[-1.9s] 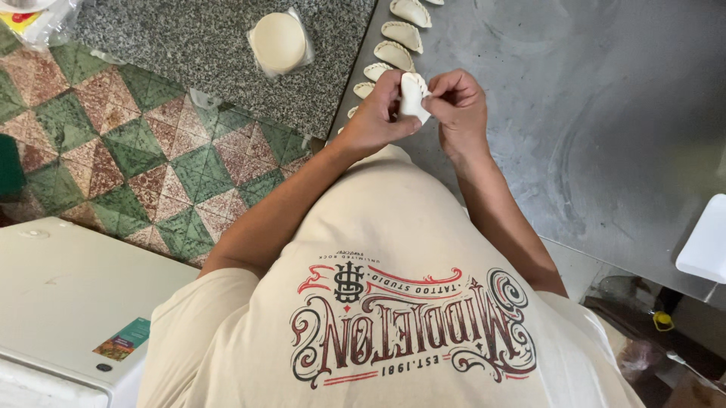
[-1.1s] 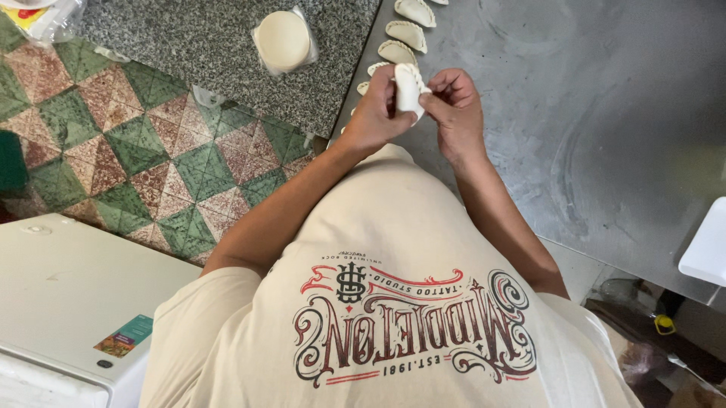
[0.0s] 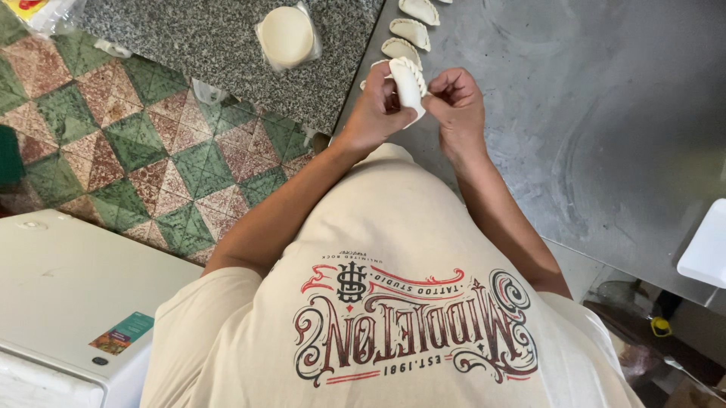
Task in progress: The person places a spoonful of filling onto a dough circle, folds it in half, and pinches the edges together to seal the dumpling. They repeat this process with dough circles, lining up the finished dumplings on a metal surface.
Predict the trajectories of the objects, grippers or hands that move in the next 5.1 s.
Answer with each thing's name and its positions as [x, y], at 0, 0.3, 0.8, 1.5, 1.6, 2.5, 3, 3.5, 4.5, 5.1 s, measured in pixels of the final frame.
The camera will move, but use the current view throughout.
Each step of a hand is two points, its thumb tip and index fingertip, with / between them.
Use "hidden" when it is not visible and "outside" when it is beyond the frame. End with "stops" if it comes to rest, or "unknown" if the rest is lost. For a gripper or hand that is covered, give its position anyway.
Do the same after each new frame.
crimped half-moon dumpling: [407, 85] [395, 76] [388, 74] [385, 68] [387, 68] [396, 66] [385, 59] [399, 69] [436, 47] outside
left hand: [416, 113]/[403, 70] [410, 100]/[390, 61] [406, 96]/[381, 61] [403, 94]/[379, 57] [405, 95]/[379, 54] [410, 95]/[387, 55] [403, 86]/[375, 50] [385, 63]/[389, 58] [383, 67]/[379, 53] [280, 164]/[283, 162]
right hand: [424, 101]/[436, 89] [413, 99]/[419, 94] [410, 94]/[416, 94] [408, 92]/[416, 89] [406, 93]/[413, 91] [413, 93]/[426, 85] [408, 87]/[418, 90] [418, 87]/[434, 84] [443, 59]/[451, 48] outside

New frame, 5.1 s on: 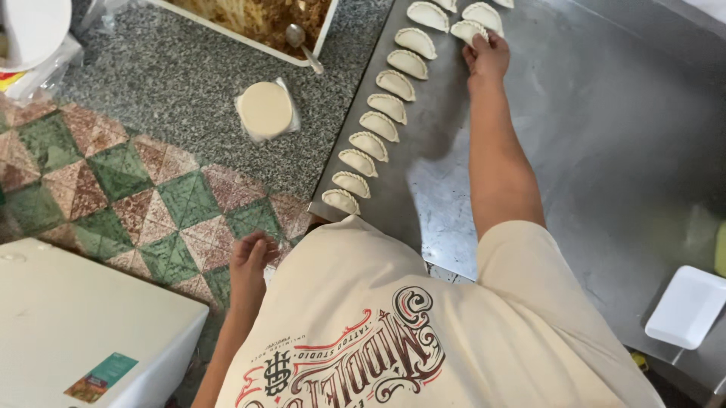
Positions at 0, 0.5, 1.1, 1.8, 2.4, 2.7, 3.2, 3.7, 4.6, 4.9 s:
crimped half-moon dumpling: [468, 32] [477, 44] [467, 73] hidden hidden hidden hidden hidden hidden hidden
stack of dough circles with plastic separators: [267, 109] [267, 109] [267, 109] [258, 108] [258, 106] [258, 100] [253, 103] [258, 100] [250, 97] [255, 100]
left hand: [260, 240]/[264, 235] [271, 234]/[277, 229] [266, 173]/[267, 166] [259, 132]/[280, 122] [257, 127]/[260, 124] [249, 115]/[259, 115] [252, 108]/[259, 108] [253, 121]/[257, 129] [256, 129]/[256, 122] [258, 115]/[253, 118]
right hand: [478, 35]/[487, 30] [485, 59]/[497, 44] [428, 233]/[405, 210] outside outside [237, 334]/[240, 303] [246, 227]/[250, 215] [257, 161]/[263, 159] [262, 127]/[260, 136] [267, 135]/[267, 140]

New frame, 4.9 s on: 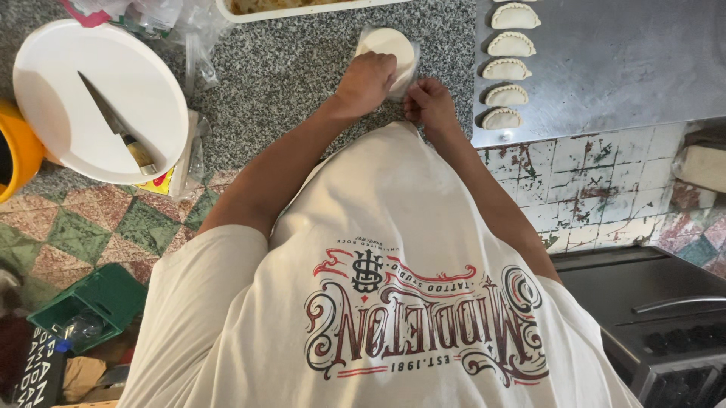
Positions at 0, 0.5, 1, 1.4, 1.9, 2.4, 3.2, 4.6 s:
stack of dough circles with plastic separators: [387, 58] [393, 62] [395, 64] [405, 77] [415, 86] [416, 85] hidden [403, 93]
single dough circle wrapper: hidden [394, 64] [397, 64] [401, 73] [374, 78] [379, 83] [375, 86] [406, 65]
clear plastic separator sheet: hidden hidden hidden [385, 64] [354, 78] [372, 101] [383, 76] [360, 77]
left hand: [388, 73]/[386, 79] [400, 78]/[399, 77] [392, 73]/[393, 65] [367, 62]/[372, 52] [328, 65]/[339, 57] [396, 73]/[394, 49] [363, 71]/[369, 49] [337, 72]/[344, 78]
right hand: [410, 87]/[413, 93] [411, 81]/[414, 93] [410, 87]/[412, 92] [428, 90]/[429, 96] [441, 85]/[443, 94] [445, 84]/[444, 95] [396, 85]/[397, 71] [429, 61]/[434, 50]

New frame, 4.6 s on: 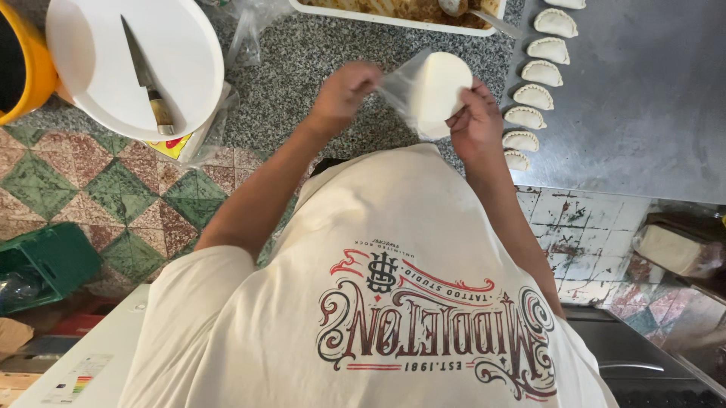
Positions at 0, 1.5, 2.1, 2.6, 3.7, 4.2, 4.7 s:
single dough circle wrapper: [440, 90] [341, 69] [334, 74] [332, 56] [347, 16] outside outside
clear plastic separator sheet: [402, 88] [276, 62] stops
metal spoon: [476, 14] [461, 16] [458, 4] outside [426, 12] [407, 4] outside
left hand: [378, 79]/[383, 86] [310, 42]/[356, 39] [302, 51]/[343, 45] [302, 34]/[336, 23] outside outside outside
right hand: [461, 91]/[468, 82] [472, 31]/[476, 23] [470, 5]/[469, 11] [471, 5]/outside [447, 30]/[433, 19] [415, 55]/[419, 17] [423, 47]/[422, 9]

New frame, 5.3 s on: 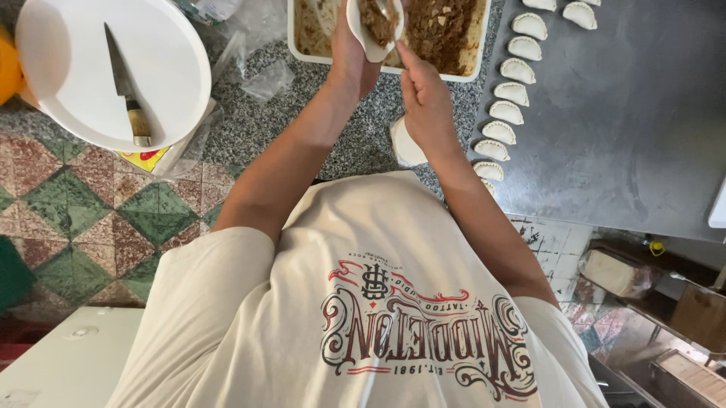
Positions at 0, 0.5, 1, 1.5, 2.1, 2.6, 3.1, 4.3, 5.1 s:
single dough circle wrapper: [375, 24] [370, 28] [359, 36] [376, 37] [370, 35] [337, 49] [331, 64] [331, 76] [363, 93]
metal spoon: [391, 25] [390, 47] [440, 36] [401, 39] [392, 49] [447, 65] [460, 63] stops
left hand: outside [341, 3]/outside [337, 12]/[364, 0] [351, 4]/[384, 2] [346, 5]/[385, 4] [310, 23]/[353, 20] [306, 37]/[349, 33] [305, 50]/[347, 45] [341, 61]/[388, 64]
right hand: [404, 74]/[401, 41] [407, 81]/[398, 56] [443, 86]/[443, 53] [407, 87]/[405, 49] [412, 89]/[406, 67] [449, 92]/[457, 79] [464, 300]/[405, 311] [486, 365]/[431, 397] [421, 89]/[413, 96]

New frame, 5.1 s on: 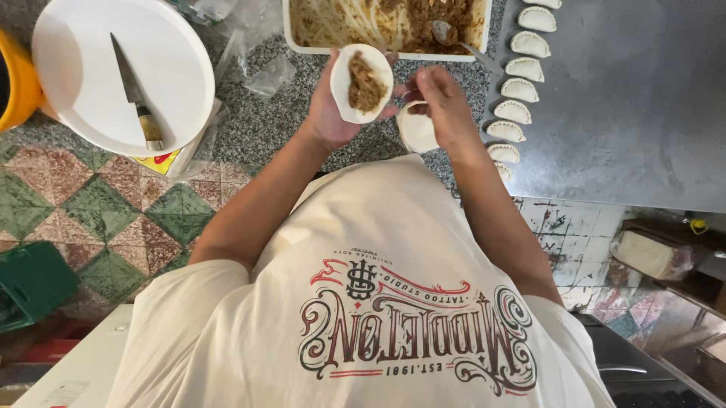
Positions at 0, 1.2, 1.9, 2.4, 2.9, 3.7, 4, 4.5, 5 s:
single dough circle wrapper: [362, 83] [410, 89] [411, 98] [400, 102] [404, 107] [407, 111] [405, 110] [404, 116] [414, 113]
left hand: [337, 52]/[386, 51] [397, 94]/[415, 73] [397, 101]/[409, 78] [382, 95]/[391, 93] [388, 95]/[399, 95] [404, 99]/[408, 98] [395, 99]/[391, 95] [398, 100]/[398, 100] [404, 106]/[411, 83]
right hand: [420, 75]/[414, 82] [408, 94]/[409, 81] [414, 100]/[413, 86] [423, 103]/[420, 96] [416, 107]/[416, 93] [408, 108]/[407, 93] [415, 106]/[410, 102] [410, 106]/[404, 100] [422, 102]/[416, 107]

